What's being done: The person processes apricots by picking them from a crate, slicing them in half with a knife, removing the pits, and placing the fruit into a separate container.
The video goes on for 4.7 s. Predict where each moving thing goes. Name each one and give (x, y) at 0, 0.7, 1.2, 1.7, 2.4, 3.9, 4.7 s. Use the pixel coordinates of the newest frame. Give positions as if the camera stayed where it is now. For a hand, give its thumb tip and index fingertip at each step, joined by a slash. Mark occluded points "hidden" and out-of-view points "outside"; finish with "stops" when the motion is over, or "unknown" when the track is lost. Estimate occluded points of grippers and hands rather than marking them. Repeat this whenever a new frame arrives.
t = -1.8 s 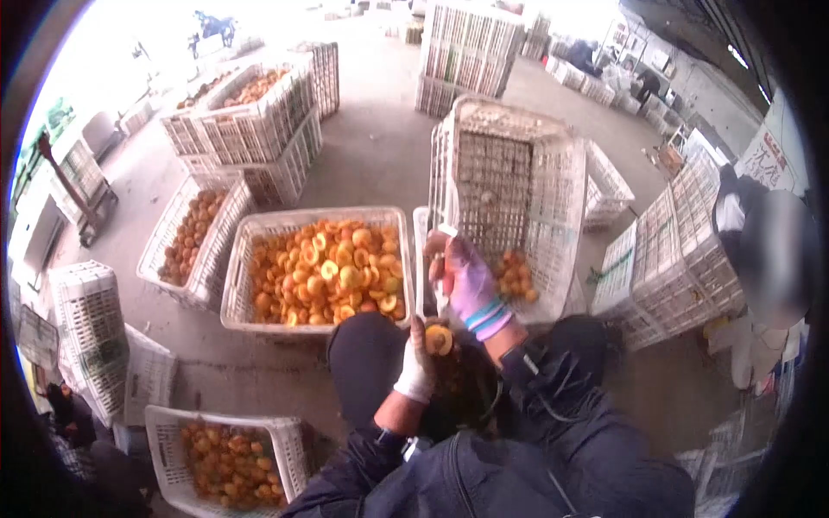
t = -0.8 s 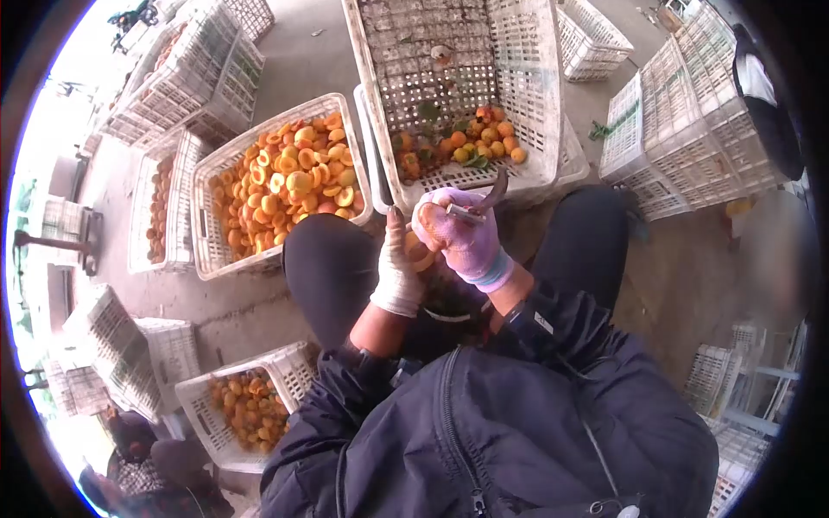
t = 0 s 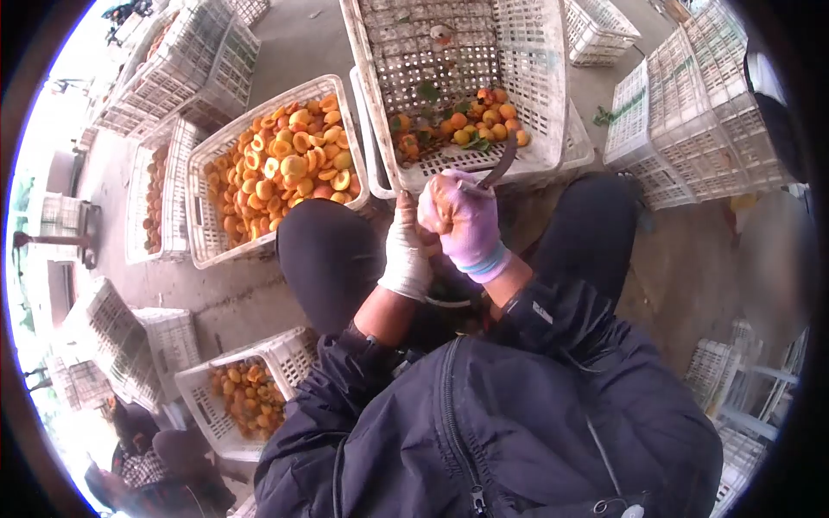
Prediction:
curved paring knife: (494, 176) (450, 228) (469, 221) (440, 111) hidden (463, 234) (455, 232)
halved apricot: (427, 234) (440, 212) (401, 205) hidden hidden hidden hidden
left hand: (403, 186)/(438, 191) (424, 182)/(466, 194) (369, 176)/(408, 174) (280, 175)/(306, 151) (341, 159)/(359, 156) (439, 215)/(426, 183) (441, 221)/(428, 182)
right hand: (439, 175)/(446, 206) (460, 233)/(454, 206) (469, 239)/(465, 226) (433, 124)/(443, 128) (414, 120)/(419, 123) (475, 241)/(476, 226) (465, 240)/(465, 229)

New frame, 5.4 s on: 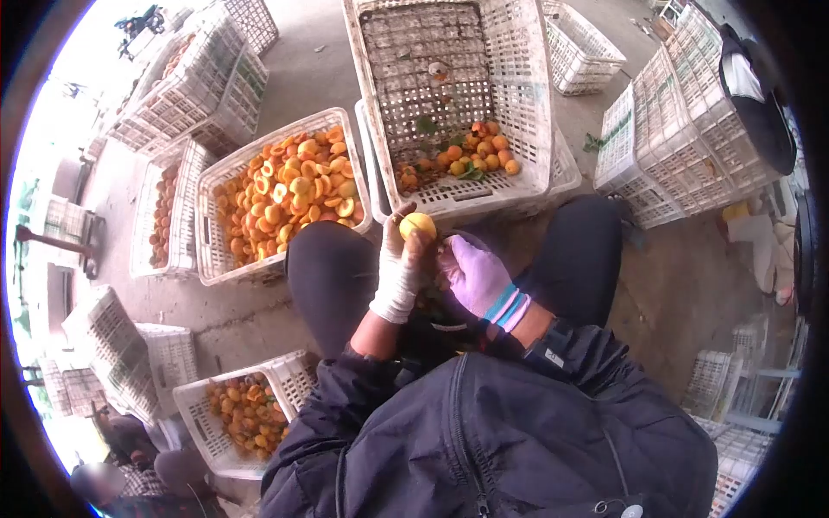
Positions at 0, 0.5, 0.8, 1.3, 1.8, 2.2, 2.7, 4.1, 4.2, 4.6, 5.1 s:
curved paring knife: (439, 245) (437, 242) (427, 239) (464, 213) (409, 252) (460, 247) (482, 250) (441, 154) (427, 151) (413, 168) (439, 142)
apricot: (417, 228) (414, 225) (401, 227) (445, 236) (430, 254) (453, 254) (467, 267) hidden hidden hidden hidden
left hand: (421, 224)/(415, 198) (423, 224)/(413, 196) (371, 216)/(417, 207) (432, 224)/(440, 210) (427, 231)/(445, 231) (434, 223)/(468, 236) (457, 248)/(472, 264) (274, 203)/(304, 170) (279, 201)/(306, 172) (308, 186)/(334, 171) (399, 196)/(391, 178)
right hand: (444, 248)/(452, 242) (442, 247)/(450, 241) (444, 256)/(445, 244) (456, 232)/(465, 215) (424, 253)/(432, 235) (450, 261)/(456, 229) (464, 266)/(464, 245) (434, 165)/(438, 168) (423, 164)/(427, 166) (406, 176)/(413, 176) (429, 155)/(422, 157)

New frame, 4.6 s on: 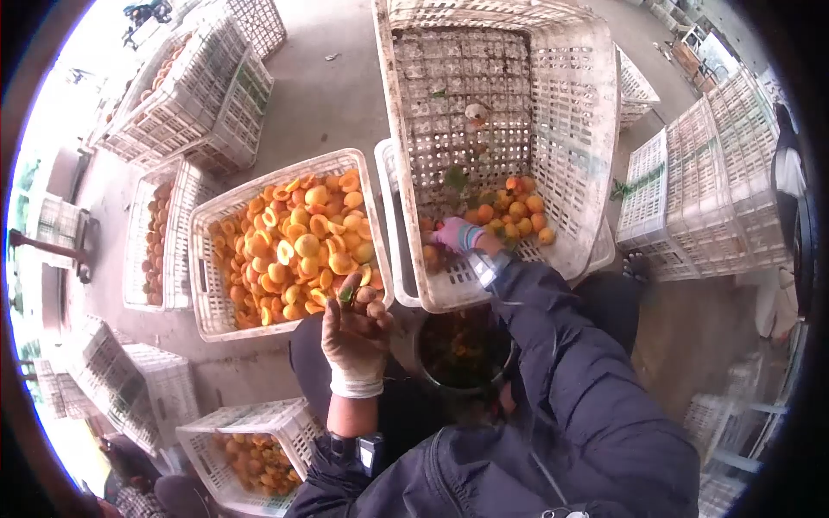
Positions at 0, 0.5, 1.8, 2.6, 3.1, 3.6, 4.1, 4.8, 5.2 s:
curved paring knife: (437, 225) (485, 238) (492, 370) (485, 363) (466, 362) (474, 369) (490, 368) (521, 331) (508, 359)
apricot: hidden (461, 262) (456, 348) (468, 358) (450, 347) (434, 336) (484, 374) (482, 355) (485, 374)
left hand: (327, 294)/(358, 270) (439, 315)/(427, 282) (470, 353)/(456, 312) (476, 366)/(473, 327) (457, 347)/(458, 320) (414, 324)/(447, 320) (487, 365)/(507, 350) (472, 357)/(471, 344) (492, 367)/(499, 348)
right hand: (429, 235)/(436, 235) (474, 258)/(462, 252) (501, 377)/(505, 363) (485, 370)/(494, 360) (477, 364)/(486, 357) (493, 379)/(499, 368) (489, 382)/(490, 351) (518, 347)/(510, 335) (503, 374)/(496, 354)

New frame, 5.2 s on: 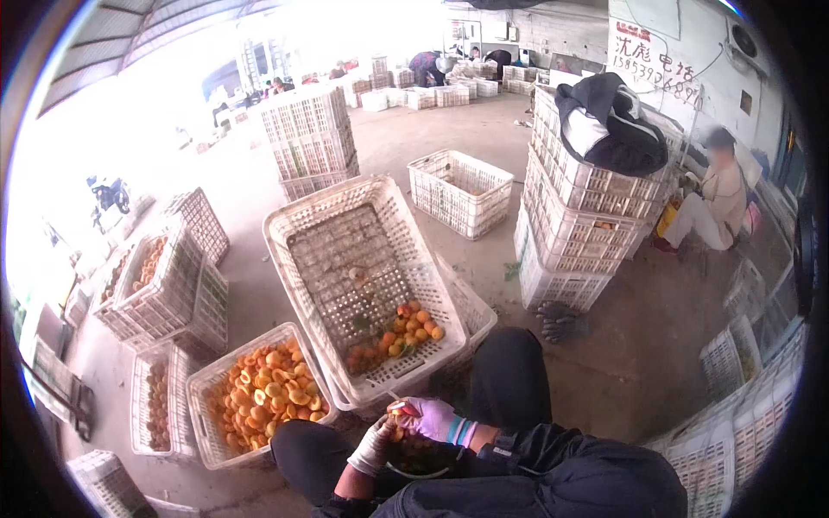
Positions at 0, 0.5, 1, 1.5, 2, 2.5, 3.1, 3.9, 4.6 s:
curved paring knife: (400, 403) (405, 402) (408, 368) (366, 337) (364, 345) (362, 355) (410, 398) (402, 397) (396, 409)
apricot: (394, 421) (396, 425) (278, 397) hidden hidden hidden hidden hidden hidden
apricot: hidden hidden hidden hidden hidden (360, 376) (375, 404) stops
left hand: (396, 415)/(403, 405) (385, 406)/(406, 408) (272, 398)/(295, 375) (280, 393)/(295, 382) (287, 391)/(301, 381) (346, 394)/(338, 380) (385, 404)/(373, 387) stops
right hand: (399, 413)/(393, 403) (405, 412)/(401, 397) (405, 382)/(405, 379) (366, 345)/(371, 345) (363, 355)/(370, 352) (360, 358)/(362, 372) (414, 398)/(408, 402) (409, 402)/(408, 400) (402, 414)/(407, 407)

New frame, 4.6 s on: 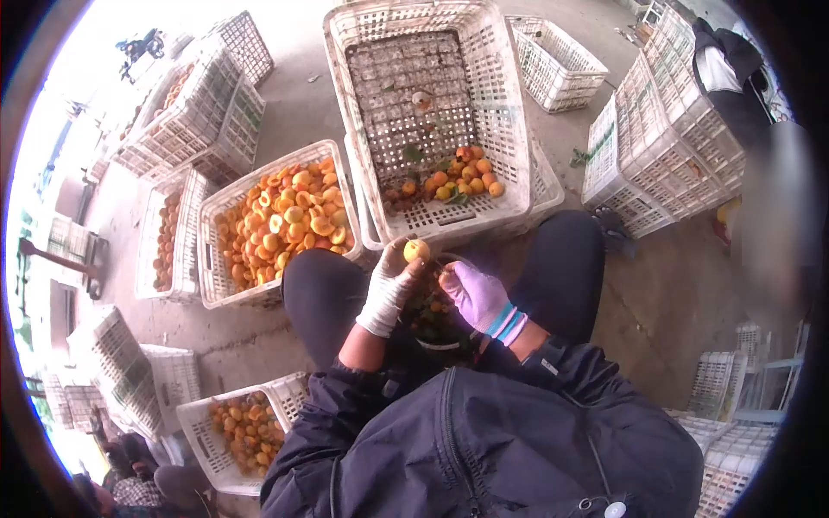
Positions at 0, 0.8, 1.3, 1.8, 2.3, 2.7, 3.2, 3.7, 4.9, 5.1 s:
curved paring knife: (439, 264) (435, 266) (425, 263) (419, 278) (423, 260) (421, 266) (449, 237) (465, 241) (440, 257) (461, 205)
apricot: (416, 251) (415, 251) (405, 252) (378, 252) (418, 262) (412, 271) (428, 274) (436, 282) (426, 274) (339, 231)
left hand: (423, 254)/(413, 230) (425, 255)/(420, 231) (414, 251)/(408, 234) (359, 240)/(405, 239) (410, 254)/(428, 241) (395, 243)/(427, 253) (433, 256)/(436, 253) (447, 279)/(443, 270) (438, 264)/(451, 258) (320, 229)/(352, 208)
right hand: (445, 273)/(452, 265) (437, 269)/(447, 265) (430, 269)/(441, 267) (436, 289)/(446, 280) (422, 264)/(427, 247) (422, 269)/(425, 252) (447, 260)/(445, 242) (458, 264)/(457, 249) (440, 270)/(437, 250) (446, 221)/(445, 213)

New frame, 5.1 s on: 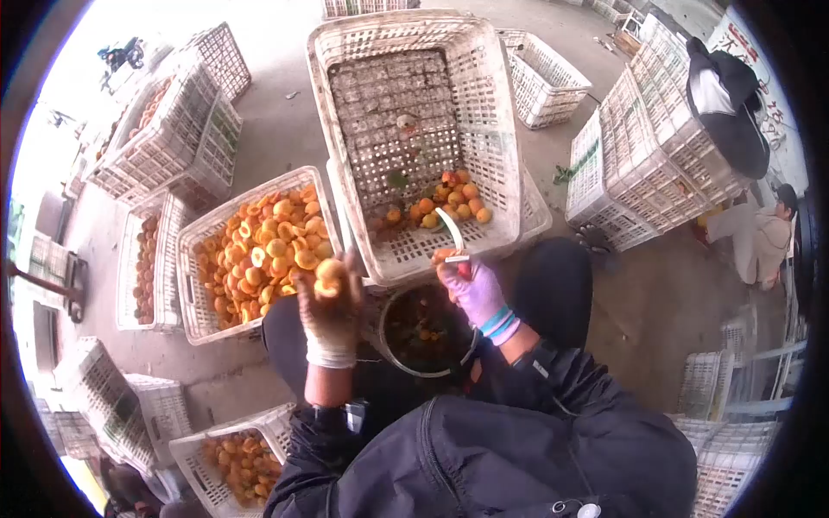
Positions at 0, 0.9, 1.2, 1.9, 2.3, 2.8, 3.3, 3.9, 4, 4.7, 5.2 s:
curved paring knife: (457, 246) (415, 216) (405, 209) (449, 289) (436, 299) (443, 288) (443, 293) (429, 304) (427, 304) (421, 309) (420, 310)
apricot: hidden hidden (393, 218) (428, 303) (410, 299) stops
left hand: (311, 276)/(343, 251) (289, 253)/(307, 241) (352, 261)/(348, 244) (435, 310)/(423, 284) (420, 304)/(407, 273) (412, 298)/(402, 275) (412, 296)/(404, 275) (415, 300)/(404, 277) (413, 299)/(403, 276) (406, 299)/(404, 281) (407, 297)/(405, 280)
right hand: (442, 264)/(439, 254) (395, 222)/(399, 216) (389, 207)/(397, 212) (457, 290)/(443, 292) (445, 310)/(446, 294) (449, 300)/(451, 292) (456, 298)/(445, 305) (437, 313)/(440, 309) (436, 313)/(440, 307) (428, 314)/(435, 307) (430, 315)/(435, 308)

